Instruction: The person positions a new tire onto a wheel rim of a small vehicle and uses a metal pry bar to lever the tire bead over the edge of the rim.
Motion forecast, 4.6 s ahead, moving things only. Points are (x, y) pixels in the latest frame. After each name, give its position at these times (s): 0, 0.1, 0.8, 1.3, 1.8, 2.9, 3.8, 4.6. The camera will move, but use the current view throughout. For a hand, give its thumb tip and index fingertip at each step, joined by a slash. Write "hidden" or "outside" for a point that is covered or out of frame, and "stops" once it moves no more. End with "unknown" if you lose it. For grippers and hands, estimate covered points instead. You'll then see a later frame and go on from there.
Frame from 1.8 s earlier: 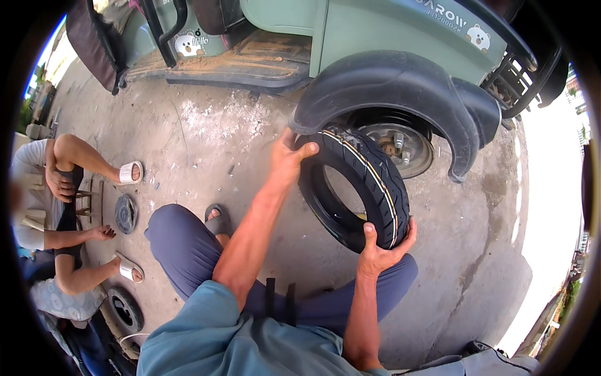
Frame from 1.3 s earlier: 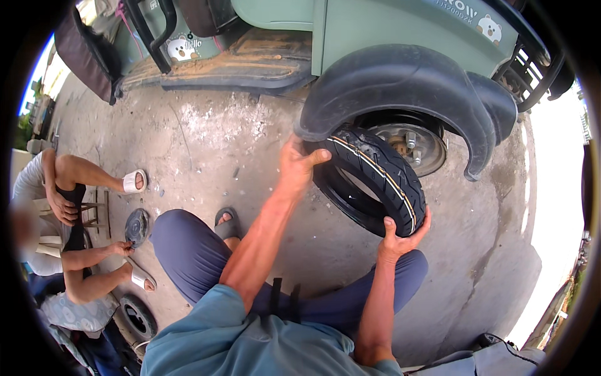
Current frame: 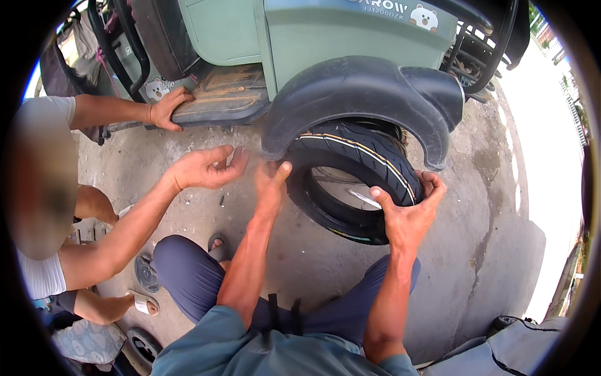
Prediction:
new black tire: (352, 183) (353, 184) (361, 180) (352, 180) (352, 163) (356, 163) (349, 164) (353, 167)
left hand: (291, 165)/(277, 142) (292, 169)/(278, 144) (299, 164)/(285, 151) (282, 154)/(278, 149) (277, 152)/(271, 142) (280, 152)/(276, 141) (328, 206)/(311, 176) (371, 100)/(384, 68)
right hand: (374, 189)/(425, 175) (374, 187)/(427, 173) (391, 182)/(445, 175) (385, 190)/(428, 191) (385, 177)/(422, 176) (397, 187)/(427, 183) (394, 175)/(414, 166) (385, 174)/(408, 169)

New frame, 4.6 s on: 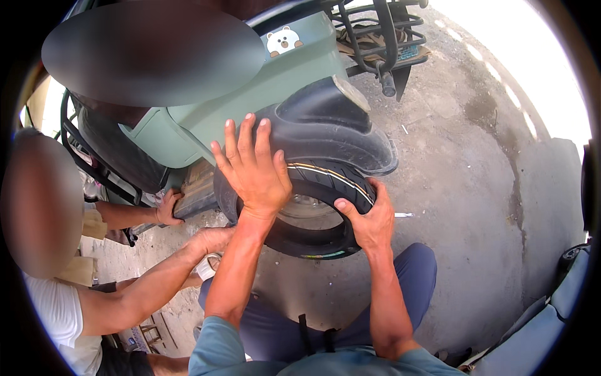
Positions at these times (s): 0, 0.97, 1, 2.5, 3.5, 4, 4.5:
new black tire: (310, 207) (315, 203) (316, 203) (312, 200) (322, 204) (315, 200) (312, 201)
left hand: (279, 151)/(268, 121) (310, 150)/(304, 117) (310, 151)/(306, 119) (275, 220)/(252, 215) (333, 154)/(334, 129) (343, 149)/(350, 129) (366, 157)/(369, 142)
right hand: (337, 201)/(372, 179) (349, 205)/(371, 180) (348, 204)/(370, 180) (357, 197)/(375, 170) (377, 171)/(380, 152) (373, 158)/(378, 152) (357, 194)/(382, 170)

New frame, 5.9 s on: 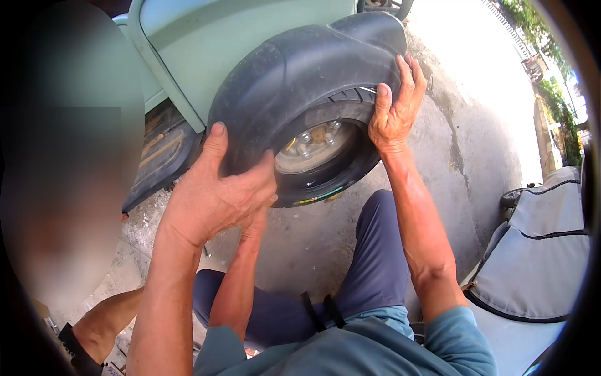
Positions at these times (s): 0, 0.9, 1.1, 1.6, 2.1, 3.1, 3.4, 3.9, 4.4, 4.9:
new black tire: (319, 149) (328, 148) (326, 142) (317, 134) (331, 140) (322, 148) (320, 146) (321, 155) (314, 157) (318, 144)
metal pry bar: hidden hidden hidden hidden (455, 117) (397, 74) (392, 71) (416, 187) (361, 136) (366, 155)
left hand: (204, 141)/(261, 147) (240, 148)/(258, 132) (233, 119)/(258, 107) (263, 174)/(243, 162) (234, 112)/(259, 95) (258, 125)/(265, 117) (254, 122)/(264, 115) (240, 125)/(250, 115) (258, 171)/(245, 143) (272, 178)/(252, 147)
right hand: (378, 85)/(402, 60) (394, 130)/(400, 121) (347, 174)/(347, 168) (346, 168)/(350, 161) (436, 126)/(438, 116) (390, 86)/(404, 71) (392, 87)/(403, 69) (407, 181)/(406, 171) (344, 162)/(345, 162) (343, 173)/(345, 167)

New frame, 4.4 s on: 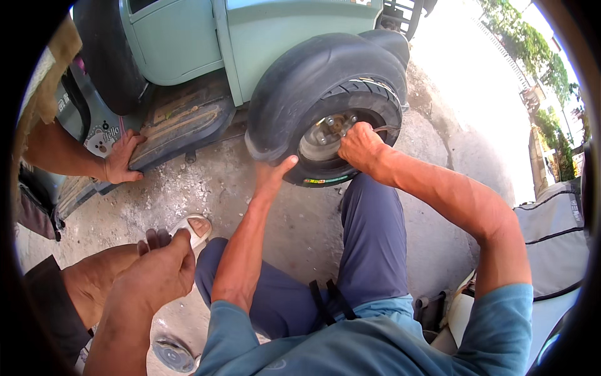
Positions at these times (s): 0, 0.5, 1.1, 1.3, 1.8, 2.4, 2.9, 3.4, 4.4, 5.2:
metal pry bar: (374, 131) (381, 136) (396, 190) (373, 188) (373, 144) (345, 126) (329, 124) (344, 145) (366, 180) (353, 186)
left hand: (294, 138)/(283, 118) (297, 158)/(280, 133) (301, 155)/(289, 135) (301, 155)/(289, 135) (303, 157)/(290, 134) (302, 157)/(288, 135) (301, 154)/(289, 135) (303, 157)/(286, 134) (300, 157)/(272, 143) (291, 152)/(267, 140)
right hand: (358, 154)/(358, 155) (360, 155)/(362, 150) (426, 190)/(386, 189) (401, 184)/(376, 189) (383, 147)/(378, 146) (364, 133)/(360, 133) (354, 138)/(347, 135) (353, 136)/(348, 136) (378, 197)/(380, 189) (364, 201)/(365, 192)

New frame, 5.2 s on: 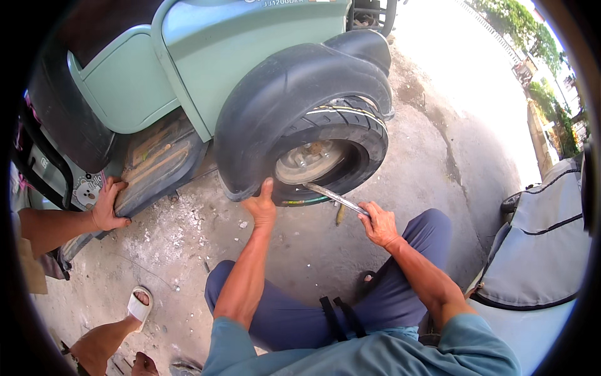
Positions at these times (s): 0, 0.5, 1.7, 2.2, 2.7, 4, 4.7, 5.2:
metal pry bar: (345, 201) (353, 187) (366, 172) (357, 175) (353, 193) (369, 173) (365, 170) (381, 166)
left hand: (270, 179)/(245, 167) (265, 179)/(230, 178) (285, 174)/(236, 171) (290, 171)/(240, 172) (288, 176)/(254, 175) (288, 168)/(249, 177) stops
right hand: (358, 215)/(358, 206) (355, 210)/(354, 211) (407, 181)/(389, 166) (381, 191)/(373, 184) (376, 219)/(369, 202) (396, 182)/(391, 172) (391, 174)/(391, 168) (409, 179)/(414, 171)

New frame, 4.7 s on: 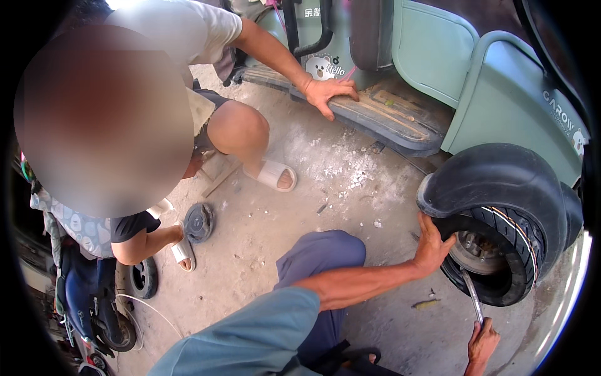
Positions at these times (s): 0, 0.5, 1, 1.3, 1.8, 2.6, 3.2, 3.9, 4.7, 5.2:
metal pry bar: (474, 301) (485, 312) (500, 287) (499, 289) (493, 294) (503, 305) hidden hidden (478, 279) (478, 292)
left hand: (453, 233)/(429, 208) (450, 235)/(429, 210) (451, 235)/(428, 208) (454, 238)/(430, 210) (453, 239)/(431, 211) (456, 239)/(433, 210) (466, 247)/(443, 210) (469, 248)/(447, 210) (464, 245)/(441, 210) (462, 245)/(439, 216)
right hand: (479, 325)/(484, 322) (482, 342)/(489, 342) (501, 311)/(510, 312) (498, 323)/(509, 319) (495, 331)/(504, 324) (506, 349)/(510, 316) (499, 295)/(503, 292) (489, 272)/(494, 271) (461, 278)/(480, 288) (471, 289)/(487, 291)

